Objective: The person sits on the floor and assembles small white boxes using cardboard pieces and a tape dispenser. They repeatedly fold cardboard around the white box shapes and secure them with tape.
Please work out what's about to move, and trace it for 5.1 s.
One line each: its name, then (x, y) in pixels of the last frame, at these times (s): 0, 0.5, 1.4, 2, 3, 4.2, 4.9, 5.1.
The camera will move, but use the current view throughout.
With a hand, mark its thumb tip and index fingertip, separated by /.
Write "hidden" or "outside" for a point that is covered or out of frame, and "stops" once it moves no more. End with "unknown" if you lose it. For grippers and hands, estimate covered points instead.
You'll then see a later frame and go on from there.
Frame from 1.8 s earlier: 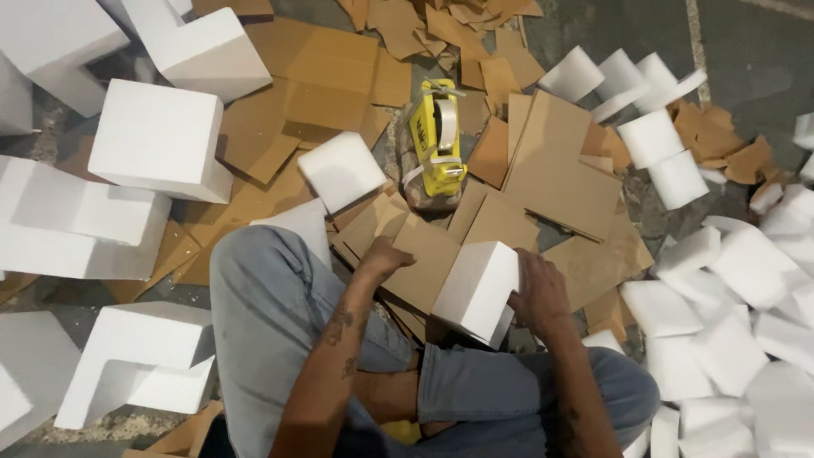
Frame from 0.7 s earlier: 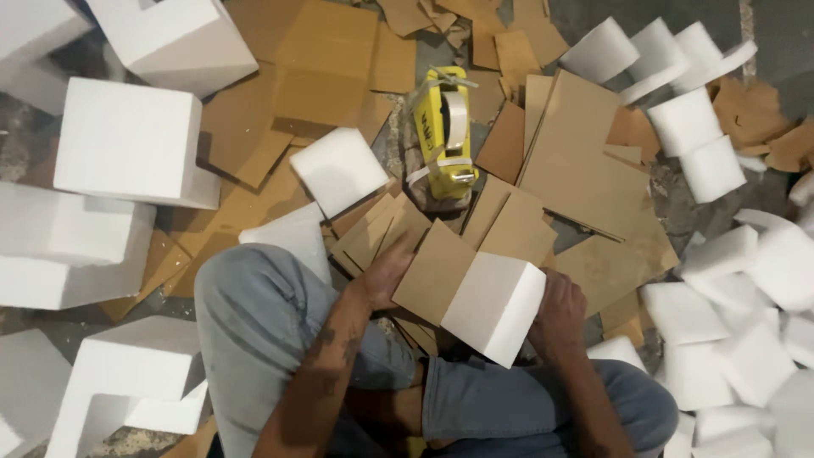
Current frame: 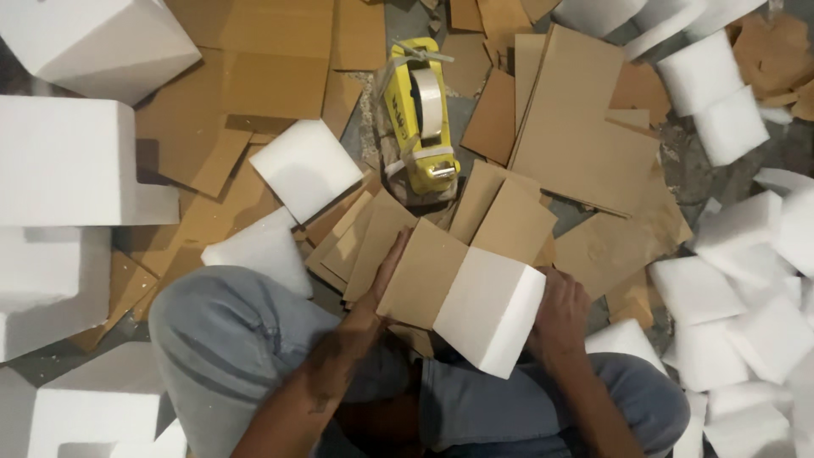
white foam corner block: (491, 310) (485, 310) (490, 304) (487, 311) (427, 324) (451, 409) outside (513, 411)
tan L-shaped cardboard sheet: (422, 275) (442, 290) hidden hidden hidden hidden hidden hidden
tan L-shaped cardboard sheet: (511, 225) (511, 225) (511, 225) (511, 225) (502, 248) (583, 362) (548, 413) (515, 345)
left hand: (401, 235)/(436, 241) (433, 257)/(463, 249) (502, 308)/(493, 249) (491, 320)/(445, 262) (389, 340)/(379, 290) (411, 426)/(399, 339) outside/(484, 392) (485, 416)/(443, 340)
right hand: (517, 304)/(532, 271) (507, 305)/(536, 270) (508, 292)/(519, 254) (489, 304)/(513, 245) (549, 367)/(511, 291) (658, 455)/(585, 365) outside/(572, 431) (563, 438)/(562, 380)

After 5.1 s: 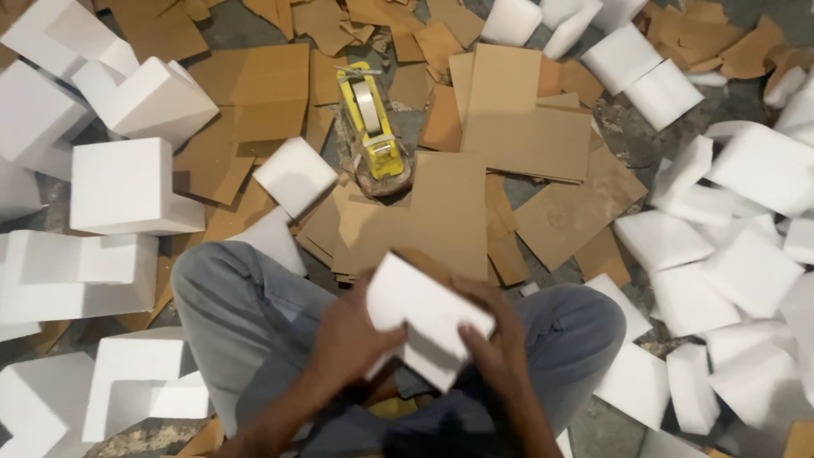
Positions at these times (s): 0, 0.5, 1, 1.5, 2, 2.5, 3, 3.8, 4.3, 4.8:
white foam corner block: (426, 316) (389, 252) (383, 253) (378, 248) (383, 241) (357, 247) (358, 239) (387, 242) (387, 258) (375, 260)
tan L-shaped cardboard sheet: (432, 270) (388, 204) hidden hidden hidden hidden hidden hidden hidden hidden
flat white foam square: (295, 176) (295, 176) (295, 176) (295, 176) (295, 176) (294, 165) (264, 111) (292, 146) stops
left hand: (407, 326)/(373, 270) (382, 243)/(361, 219) (367, 213)/(362, 204) (356, 205)/(353, 206) (359, 202)/(354, 200) (346, 196)/(346, 189) (345, 192)/(343, 188) (360, 197)/(358, 199) (360, 210)/(355, 210) (347, 209)/(336, 212)
right hand: (459, 326)/(461, 285) (421, 217)/(421, 216) (409, 212)/(409, 214) (403, 204)/(406, 202) (470, 147)/(466, 151) (296, 181)/(309, 114) (264, 118)/(288, 104) (524, 122)/(530, 117) (623, 161)/(617, 161) (474, 220)/(477, 193)

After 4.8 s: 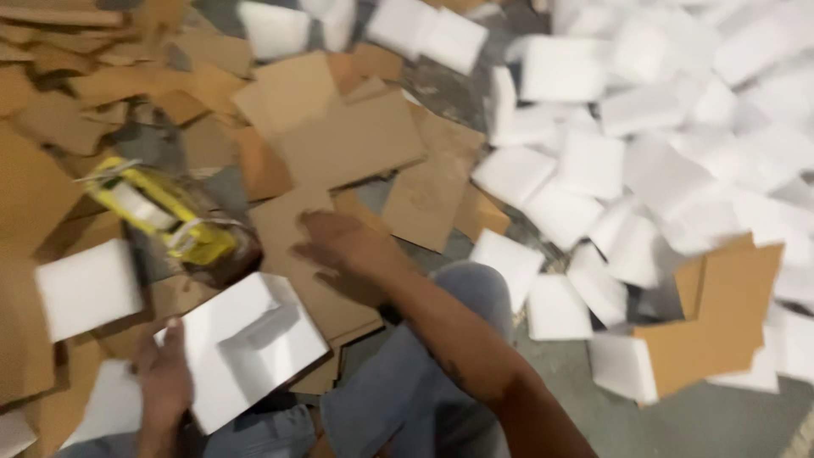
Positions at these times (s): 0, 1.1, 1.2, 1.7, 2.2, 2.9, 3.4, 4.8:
white foam corner block: (244, 350) (239, 340) (235, 339) (252, 317) (263, 313) (234, 337) (241, 341) (245, 335)
large brown cardboard scrap: (432, 182) (432, 182) (432, 182) (409, 184) (379, 187) (443, 53) (448, 150) hidden
left hand: (173, 324)/(171, 330) (163, 329)/(168, 327) (166, 328)/(162, 319) (186, 296)/(189, 291) (206, 297)/(200, 296) (168, 320)/(176, 316) (175, 319)/(185, 317) (177, 317)/(186, 315)
right hand: (307, 262)/(293, 235) (362, 215)/(369, 204) (370, 213)/(378, 206) (374, 216)/(388, 221) (351, 175)/(365, 190) (413, 135)/(408, 143) (440, 134)/(415, 126) (416, 129)/(394, 136)

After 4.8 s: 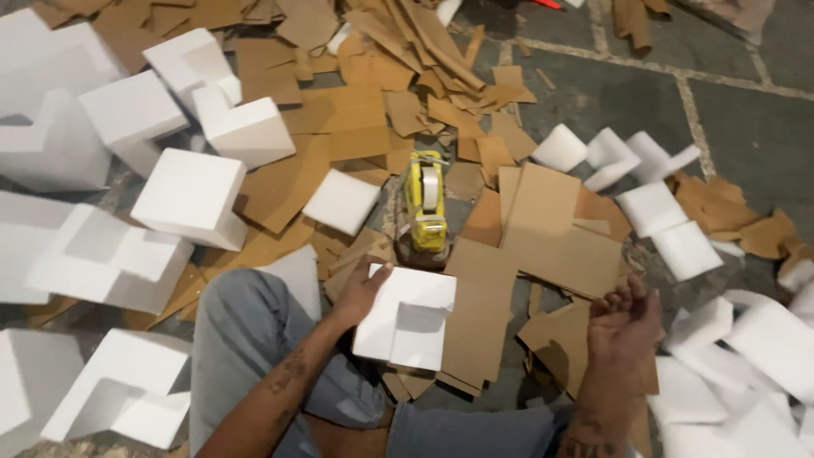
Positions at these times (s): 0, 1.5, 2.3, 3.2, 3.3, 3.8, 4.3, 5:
left hand: (388, 266)/(386, 269) (394, 267)/(390, 270) (402, 262)/(393, 263) (405, 262)/(402, 264) (406, 264)/(403, 266) (411, 266)/(408, 266) (406, 260)/(404, 260) (406, 262)/(403, 264)
right hand: (656, 291)/(633, 282) (645, 285)/(623, 279) (480, 304)/(482, 303) (432, 320)/(459, 325) (435, 320)/(462, 326) (438, 322)/(464, 321) (433, 317)/(456, 323) (434, 316)/(457, 321)

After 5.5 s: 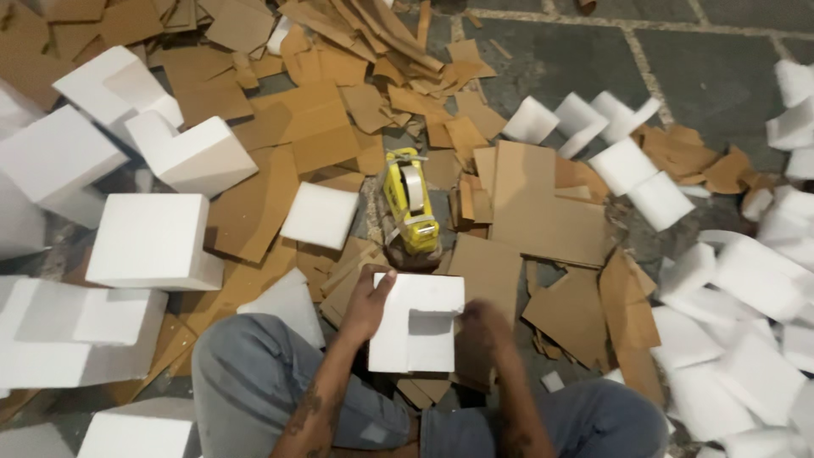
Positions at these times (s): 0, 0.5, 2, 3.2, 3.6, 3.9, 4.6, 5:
white foam corner block: (416, 321) (412, 321) (403, 331) (406, 333) (405, 329) (404, 327) (412, 319) (413, 312)
small folded brown cardboard piece: (473, 201) (464, 199) (399, 328) (391, 318) (400, 320) (398, 307) (431, 334) (432, 360)
right hand: (460, 318)/(467, 313) (456, 219)/(465, 218) (431, 327)/(407, 287) (429, 336)/(409, 281) (437, 313)/(409, 272) (430, 298)/(416, 269) (447, 320)/(457, 289) (462, 336)/(453, 328)

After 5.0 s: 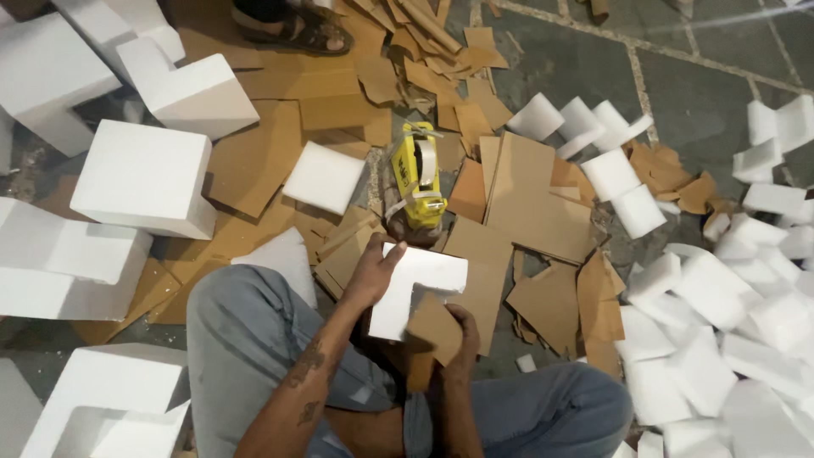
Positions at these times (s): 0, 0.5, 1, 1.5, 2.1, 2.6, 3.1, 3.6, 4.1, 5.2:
small folded brown cardboard piece: (432, 336) (425, 346) (396, 325) (437, 336) (423, 316) (424, 313) (425, 318) (426, 319) (429, 319) (415, 316)
right hand: (455, 317)/(447, 308) (425, 342)/(416, 333) (392, 362)/(381, 333) (423, 363)/(426, 330) (398, 345)/(415, 313) (403, 345)/(407, 312) (413, 338)/(412, 332) (416, 330)/(420, 315) (433, 331)/(423, 327) (370, 373)/(404, 316)

